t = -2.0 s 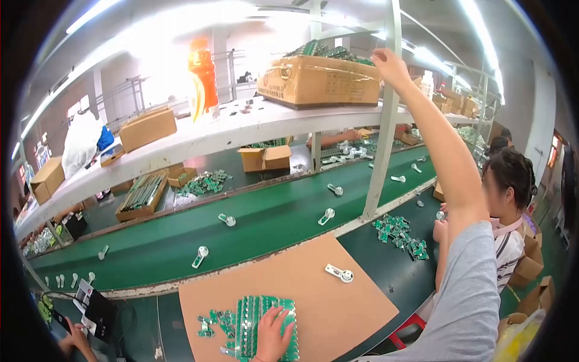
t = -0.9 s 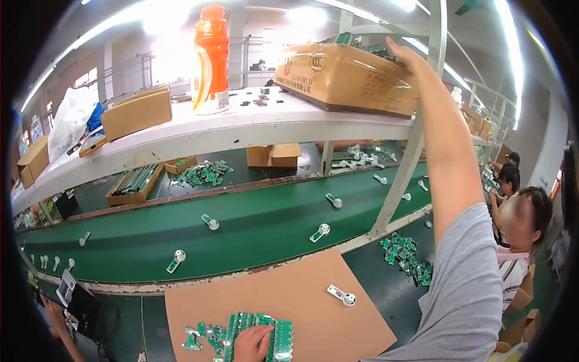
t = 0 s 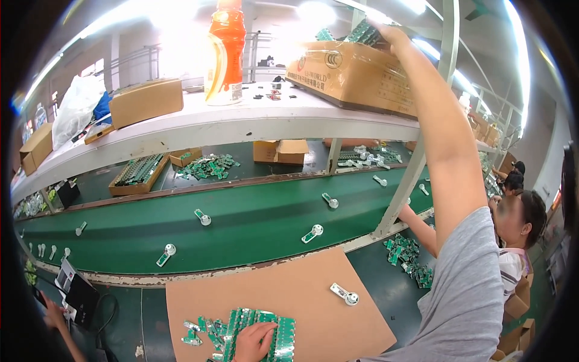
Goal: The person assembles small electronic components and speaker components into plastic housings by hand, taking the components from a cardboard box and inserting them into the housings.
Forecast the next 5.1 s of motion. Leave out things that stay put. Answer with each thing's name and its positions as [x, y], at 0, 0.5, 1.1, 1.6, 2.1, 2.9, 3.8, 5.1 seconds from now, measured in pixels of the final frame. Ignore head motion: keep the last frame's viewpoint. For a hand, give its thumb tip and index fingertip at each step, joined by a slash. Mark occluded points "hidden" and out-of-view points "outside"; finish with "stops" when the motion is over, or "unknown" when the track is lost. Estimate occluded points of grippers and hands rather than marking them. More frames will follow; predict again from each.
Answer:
bunch of green circuit board panels: [364, 34] [361, 31] [391, 27] [402, 176] [312, 333] [301, 347] [310, 352] [303, 350]
left hand: [269, 334]/[272, 328] [272, 332]/[276, 326] [271, 329]/[274, 323] [242, 340]/[245, 326] [302, 360]/[283, 338] [263, 350]/[263, 338] [313, 359]/[313, 344] [298, 351]/[295, 342]
right hand: [362, 19]/[365, 28] [347, 30]/[358, 38] [407, 19]/[413, 29] [450, 152]/[438, 145] [313, 333]/[310, 326] [308, 335]/[305, 331] [334, 330]/[311, 324] [325, 329]/[312, 329]

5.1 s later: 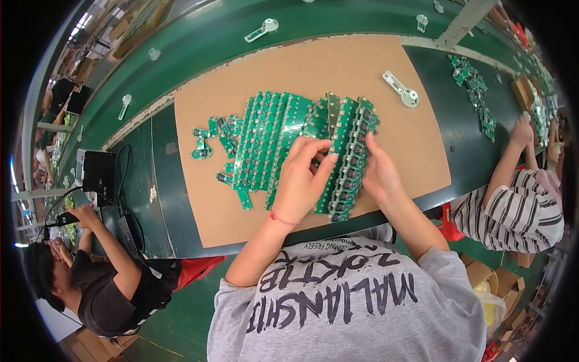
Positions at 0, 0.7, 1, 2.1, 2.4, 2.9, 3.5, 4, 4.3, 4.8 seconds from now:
bunch of green circuit board panels: [339, 158] [340, 156] [342, 155] [340, 152] [337, 152] [341, 150] [353, 155] [346, 136] stops
left hand: [332, 157]/[329, 144] [361, 171]/[361, 152] [364, 172]/[361, 146] [368, 172]/[365, 148] [362, 166]/[362, 143] [360, 151]/[359, 123] [340, 149]/[338, 126] [357, 164]/[359, 147] [365, 165]/[359, 148] [363, 165]/[370, 152]
right hand: [371, 132]/[354, 130] [388, 132]/[361, 128] [388, 133]/[361, 128] [388, 129]/[368, 124] [386, 131]/[366, 126] [383, 138]/[378, 132] [382, 137]/[380, 136] [479, 2]/outside unknown

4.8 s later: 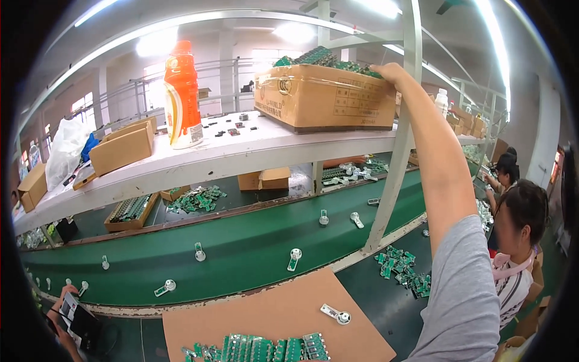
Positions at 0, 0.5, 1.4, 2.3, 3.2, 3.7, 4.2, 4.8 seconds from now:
pair of green circuit board panels: hidden [356, 62] [364, 62] [352, 65] [364, 34] [341, 219] [284, 301] [271, 325]
left hand: outside outside outside outside outside outside/[326, 320] [319, 342]/[312, 313] [292, 353]/[294, 338]
right hand: [368, 66]/[378, 77] [353, 43]/[360, 56] [372, 53]/[376, 55] [354, 58]/[358, 61] [390, 4]/[399, 1] [338, 132]/[310, 114] [296, 200]/[281, 184] [373, 66]/[384, 69]

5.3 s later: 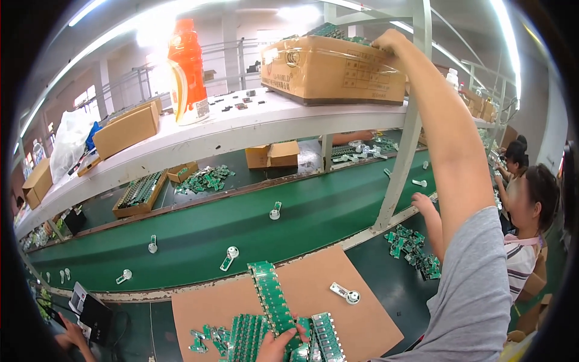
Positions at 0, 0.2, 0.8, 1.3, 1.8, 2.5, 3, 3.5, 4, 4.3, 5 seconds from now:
stack of green circuit board panels: [247, 339] [247, 339] [247, 339] [247, 339] [247, 339] [247, 339] [247, 339] [262, 348] [301, 353] [295, 343] [298, 344]
bunch of green circuit board panels: [318, 339] [318, 339] [318, 339] [318, 339] [318, 339] [318, 339] [318, 339] [318, 339] [312, 355] [310, 347] [299, 347]
pair of green circuit board panels: [274, 303] [273, 305] [272, 305] [276, 312] [314, 352] [349, 349] [335, 348] [334, 346] [333, 351] [330, 338] [318, 339]
small bunch of green circuit board panels: hidden [367, 40] [384, 35] [409, 31] [353, 334] [365, 341] [354, 342] [354, 339] [349, 344] [345, 330] [340, 330]
left hand: [293, 332]/[298, 325] [293, 332]/[297, 325] [292, 330]/[298, 327] [298, 338]/[302, 330] outside/[341, 359] outside/[374, 361] [286, 354]/[276, 356] [253, 348]/[244, 348] outside/[294, 355] [302, 349]/[293, 344] [294, 347]/[297, 347]
right hand: [366, 45]/[378, 50] [358, 30]/[374, 39] [397, 10]/[400, 10] outside [353, 301]/[349, 294] [369, 310]/[362, 300] [340, 334]/[351, 310] [341, 331]/[350, 310] [338, 348]/[347, 322] [334, 331]/[338, 309] outside/[304, 338]

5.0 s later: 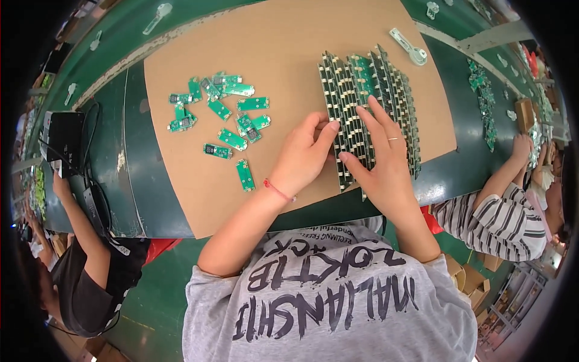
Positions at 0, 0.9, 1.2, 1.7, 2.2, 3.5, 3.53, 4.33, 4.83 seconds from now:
bunch of green circuit board panels: [375, 118] [377, 120] [377, 120] [378, 119] [380, 120] [384, 121] [384, 121] [396, 121] [392, 121]
pair of green circuit board panels: [400, 118] [423, 116] stops
small bunch of green circuit board panels: [411, 122] [431, 118] stops
left hand: [334, 123]/[334, 126] [345, 134]/[327, 105] [340, 134]/[320, 101] [330, 138]/[348, 118] [335, 138]/[348, 132] [345, 129]/[374, 117] [346, 129]/[374, 117] [339, 130]/[350, 128] [338, 131]/[348, 129]
right hand: [347, 156]/[361, 110] [351, 158]/[363, 114] [357, 160]/[365, 118] [360, 158]/[368, 114] [369, 153]/[372, 112] [394, 144]/[397, 111] [394, 144]/[398, 111] [372, 167]/[390, 131] [393, 160]/[403, 132]

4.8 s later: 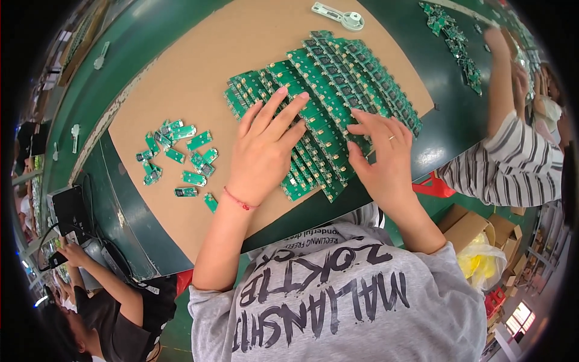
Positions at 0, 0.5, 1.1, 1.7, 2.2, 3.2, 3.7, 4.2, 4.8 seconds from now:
bunch of green circuit board panels: [330, 109] [335, 108] [339, 106] [340, 105] [347, 98] [343, 99] [347, 99] [348, 93] [342, 102]
left hand: [288, 135]/[299, 129] [295, 132]/[304, 125] [298, 128]/[307, 122] [291, 128]/[300, 123] [298, 127]/[305, 120] [300, 121]/[327, 106] [314, 121]/[328, 110] [311, 121]/[329, 108] [317, 119]/[337, 104]
right hand: [358, 144]/[355, 113] [365, 138]/[362, 110] [379, 128]/[376, 108] [372, 153]/[357, 135] [369, 142]/[362, 114] [366, 137]/[377, 104] [359, 139]/[364, 118] [382, 115]/[380, 98] [358, 147]/[356, 129]

